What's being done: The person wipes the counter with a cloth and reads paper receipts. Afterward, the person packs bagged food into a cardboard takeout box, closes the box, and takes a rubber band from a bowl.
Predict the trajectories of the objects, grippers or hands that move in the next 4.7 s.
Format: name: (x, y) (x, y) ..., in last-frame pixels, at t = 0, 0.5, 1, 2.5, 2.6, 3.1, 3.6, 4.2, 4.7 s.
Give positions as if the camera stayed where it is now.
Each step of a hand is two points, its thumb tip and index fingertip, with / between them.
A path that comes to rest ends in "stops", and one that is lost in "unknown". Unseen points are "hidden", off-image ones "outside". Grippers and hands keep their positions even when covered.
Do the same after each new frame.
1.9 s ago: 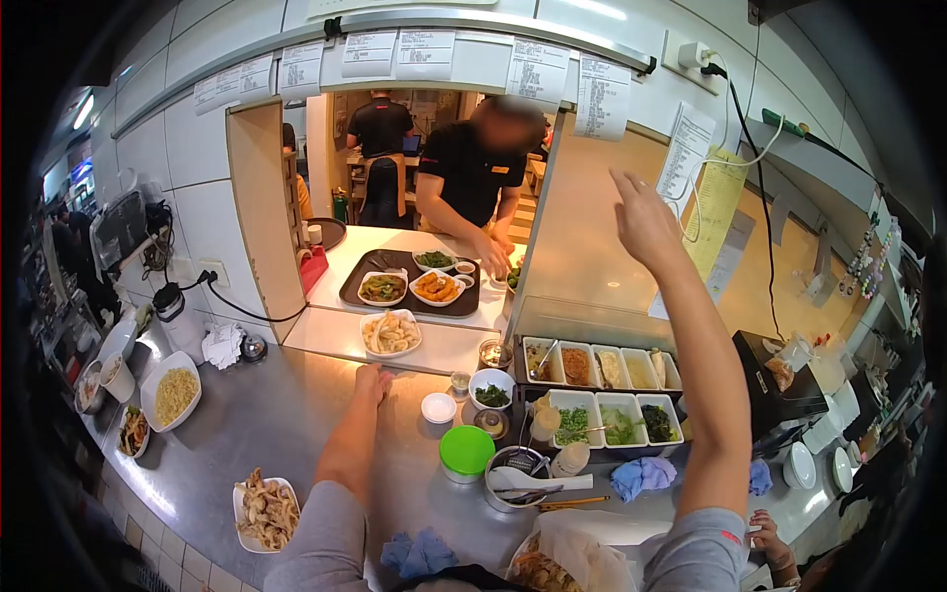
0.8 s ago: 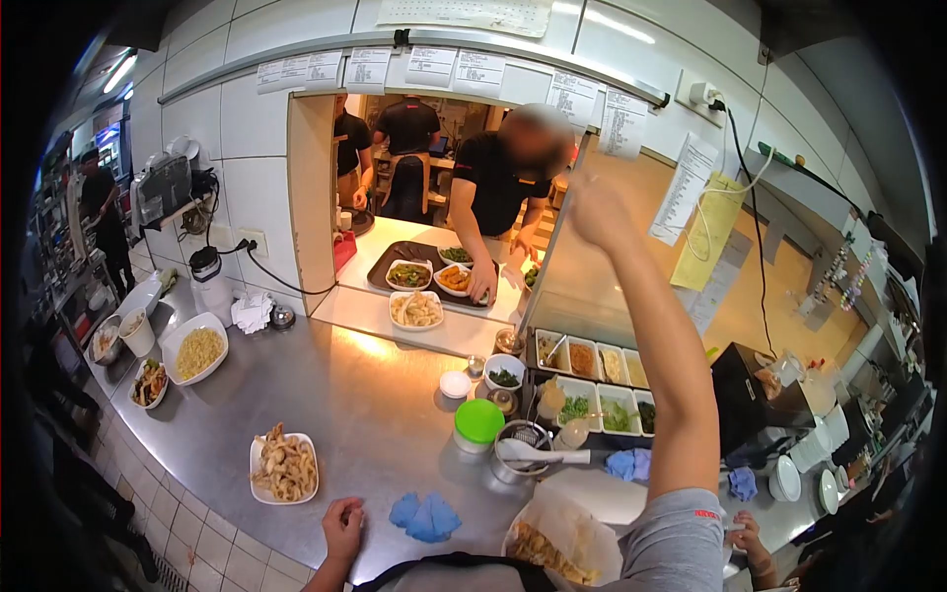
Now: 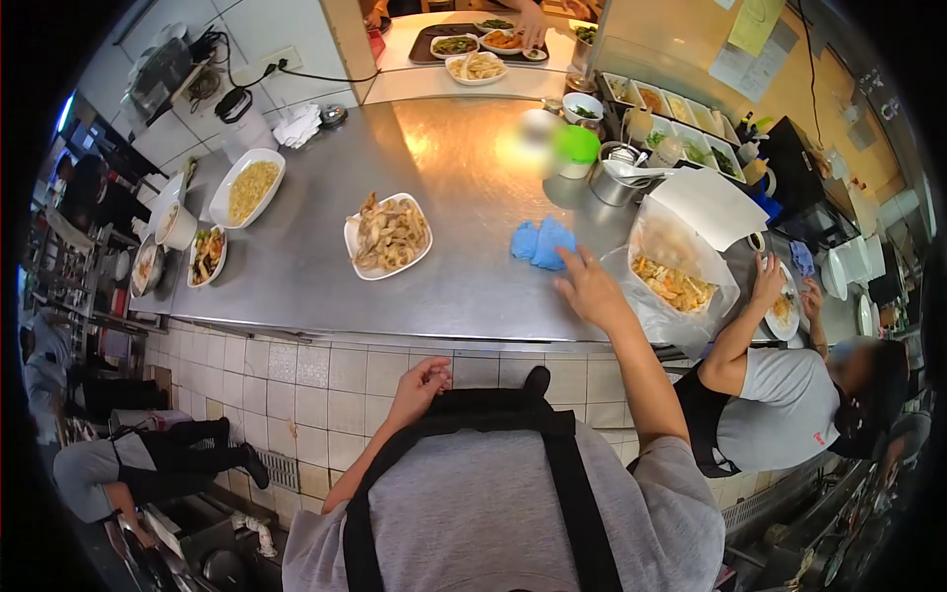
blue cloth: (543, 243) (445, 345) (502, 144) (536, 244) (539, 240) (538, 238) (537, 237) (537, 235) (527, 251)
left hand: (443, 373)/(449, 360) (442, 344)/(446, 336) (376, 345)/(380, 339) (362, 269)/(345, 256) (363, 272)/(344, 258) (365, 271)/(360, 260) (387, 276)/(358, 262) (383, 274)/(362, 262) (368, 287)/(347, 277)
right hand: (560, 283)/(562, 253) (448, 356)/(443, 341) (504, 144)/(502, 132) (532, 247)/(538, 215) (533, 247)/(539, 218) (535, 243)/(536, 230) (534, 242)/(536, 229) (531, 242)/(536, 229) (516, 267)/(517, 246)

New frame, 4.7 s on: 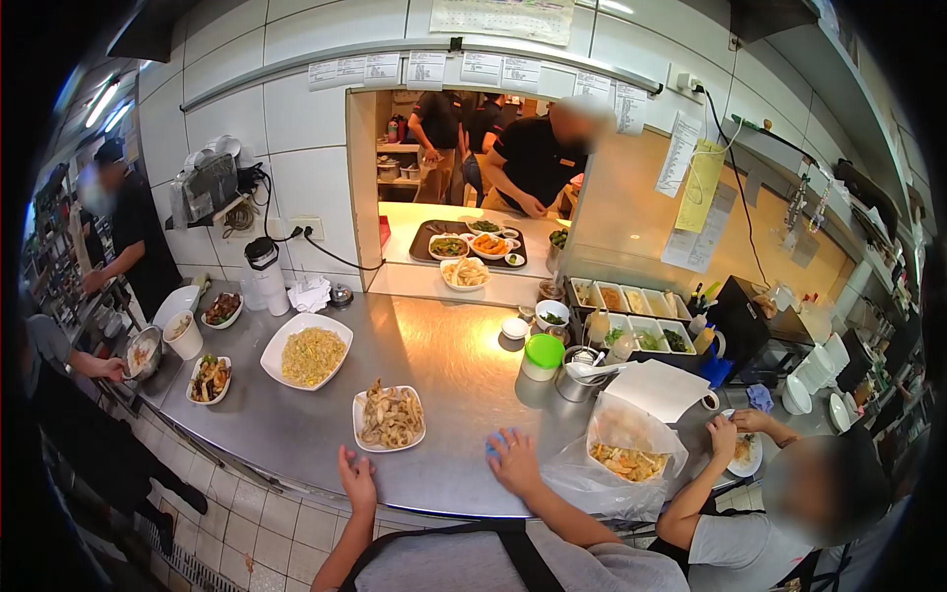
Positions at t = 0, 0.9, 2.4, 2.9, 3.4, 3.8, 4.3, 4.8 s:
blue cloth: (500, 443) (416, 510) (430, 517) (422, 517) (442, 461) (473, 484) (446, 477) (448, 466)
left hand: (363, 459)/(344, 447) (408, 509)/(410, 504) (380, 490)/(391, 490) (433, 499)/(433, 487) (412, 476)/(404, 460) (449, 510)/(448, 505) (308, 417)/(312, 418) (278, 373)/(282, 373)
right hand: (491, 457)/(493, 439) (477, 486)/(469, 489) (493, 493)/(491, 502) (460, 499)/(454, 492) (551, 402)/(545, 405) (548, 457)/(546, 454) (484, 465)/(486, 451) (478, 473)/(465, 466)

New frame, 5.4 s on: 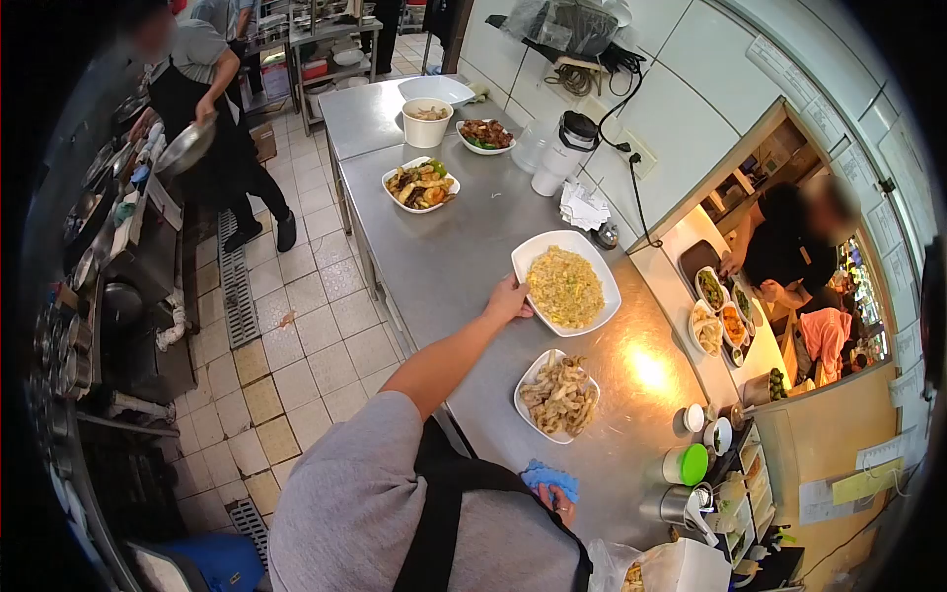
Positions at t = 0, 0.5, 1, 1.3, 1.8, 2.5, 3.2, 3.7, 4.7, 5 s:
blue cloth: (549, 480) (598, 501) (600, 498) (613, 484) (611, 484) (608, 491) stops
large white plate of fried rice: (565, 284) (616, 306) (663, 299) (668, 290) stops
medium paper receipt: hidden hidden hidden hidden hidden outside outside (684, 6) outside hidden
long paper receipt: hidden hidden hidden hidden hidden hidden hidden hidden outside (512, 65)
short paper receipt: hidden hidden hidden hidden hidden hidden outside outside (562, 23) (499, 113)
left hand: (527, 285)/(528, 279) (583, 295)/(587, 294) (644, 299)/(644, 295) (628, 284)/(628, 284) (535, 20)/(537, 21) outside outside outside (538, 21)/(558, 8) (466, 124)/(506, 110)
right hand: (535, 502)/(545, 488) (576, 511)/(597, 498) (581, 510)/(600, 496) (601, 502)/(614, 483) (602, 490)/(615, 485) (660, 255)/(671, 244) (570, 9)/(570, 11) (698, 21)/(698, 26) (602, 17)/(565, 20) (527, 72)/(525, 72)

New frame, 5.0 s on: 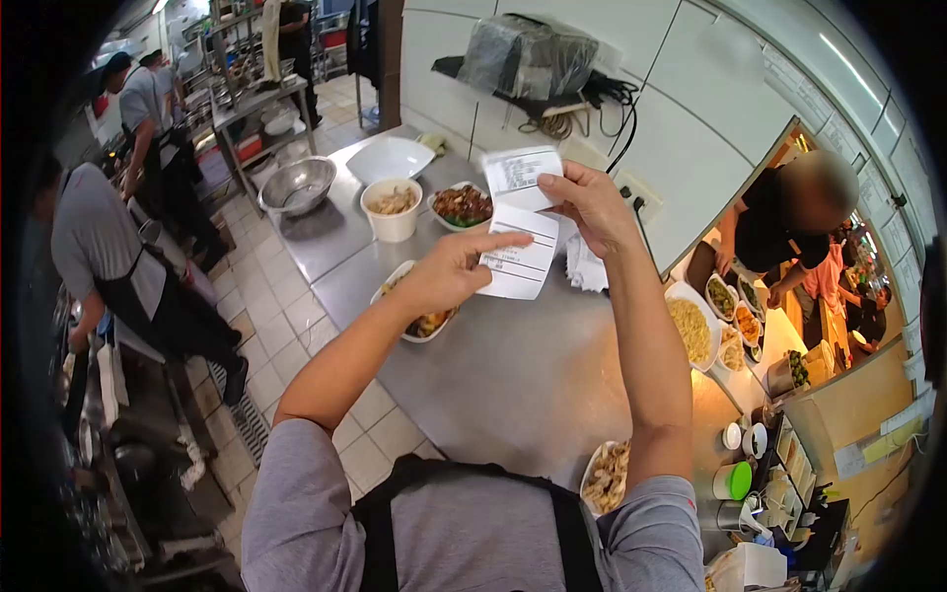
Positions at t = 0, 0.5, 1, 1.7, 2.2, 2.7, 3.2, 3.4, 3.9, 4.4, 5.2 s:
long paper receipt: (524, 178) (535, 444) (535, 468) (371, 442) (228, 359) (206, 200) (216, 119) (247, 111) (273, 73) (289, 37) hidden
short paper receipt: (519, 255) (496, 405) (414, 421) (317, 433) (201, 385) (192, 276) (180, 225) (198, 182) (230, 131) (252, 101) (244, 107)
left hand: (480, 279)/(528, 247) (482, 429)/(500, 421) (519, 441)/(529, 435) (282, 422)/(320, 418) (202, 388)/(205, 378) (189, 283)/(191, 264) (178, 227)/(181, 221) (196, 181)/(202, 178) (231, 128)/(234, 130) (253, 101)/(254, 103) (273, 88)/(273, 92)
right hand: (541, 179)/(533, 172) (551, 450)/(548, 414) (546, 465)/(549, 440) (397, 434)/(394, 417) (248, 361)/(242, 345) (211, 204)/(211, 207) (218, 122)/(219, 121) (253, 116)/(254, 115) (280, 75)/(281, 74) (291, 32)/(290, 33) (272, 17)/(270, 17)

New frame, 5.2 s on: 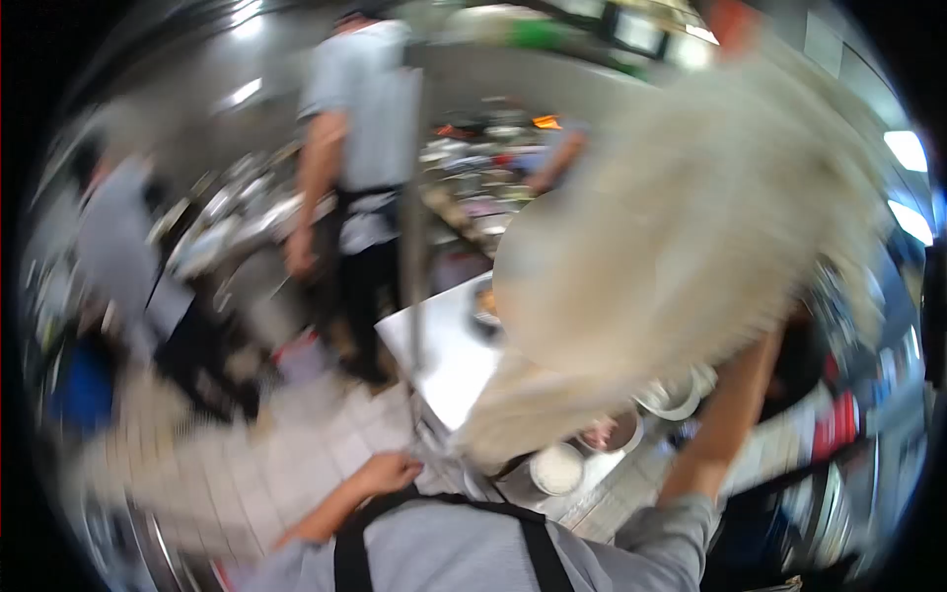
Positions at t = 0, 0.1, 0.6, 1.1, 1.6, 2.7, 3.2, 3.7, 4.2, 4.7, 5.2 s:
short paper receipt: (249, 429) (234, 430) (169, 432) (126, 431) (93, 412) hidden hidden hidden hidden hidden hidden
left hand: (418, 471)/(419, 468) (394, 470)/(401, 463) (152, 431)/(163, 418) (123, 429)/(123, 423) (93, 417)/(89, 410) unknown
right hand: (770, 237)/(768, 229) (758, 258)/(759, 249) (403, 423)/(406, 419) (239, 386)/(249, 391) (113, 396)/(114, 400) unknown

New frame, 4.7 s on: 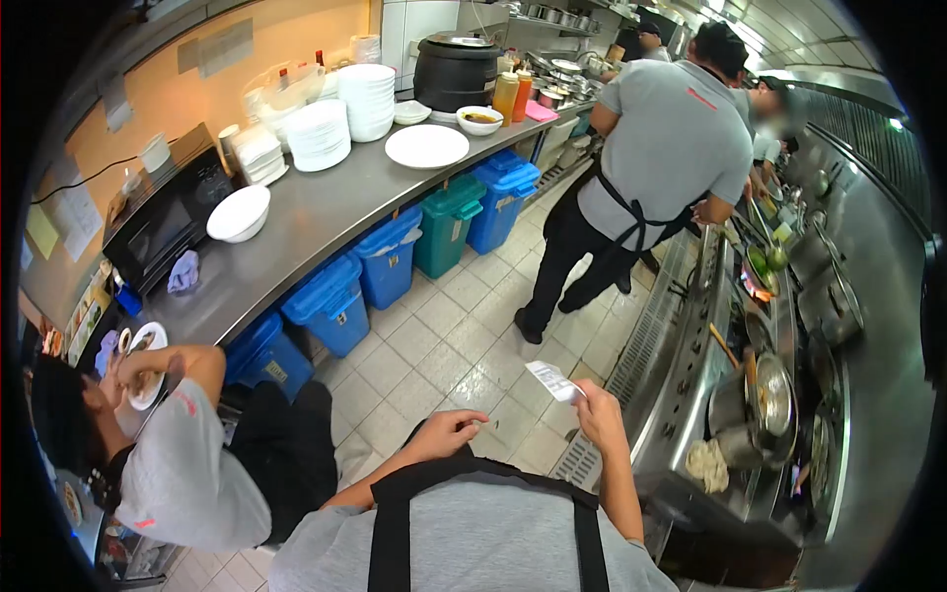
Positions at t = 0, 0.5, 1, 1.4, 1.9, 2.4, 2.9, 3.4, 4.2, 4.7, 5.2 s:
short paper receipt: (555, 382) (604, 253) (578, 95) (553, 16) outside hidden hidden hidden hidden hidden hidden
left hand: (477, 428)/(486, 419) (553, 233)/(557, 232) (581, 165)/(583, 174) (567, 119)/(567, 125) (547, 99)/(546, 105) (550, 128)/(546, 132) (562, 158)/(552, 165) (547, 290)/(544, 305) (524, 578)/(520, 584) unknown
right hand: (582, 393)/(578, 386) (622, 256)/(620, 255) (593, 94)/(588, 92) (565, 18)/(563, 17) outside (561, 25)/(559, 26) (590, 95)/(596, 93) (575, 139)/(588, 140) (505, 477)/(487, 508) unknown

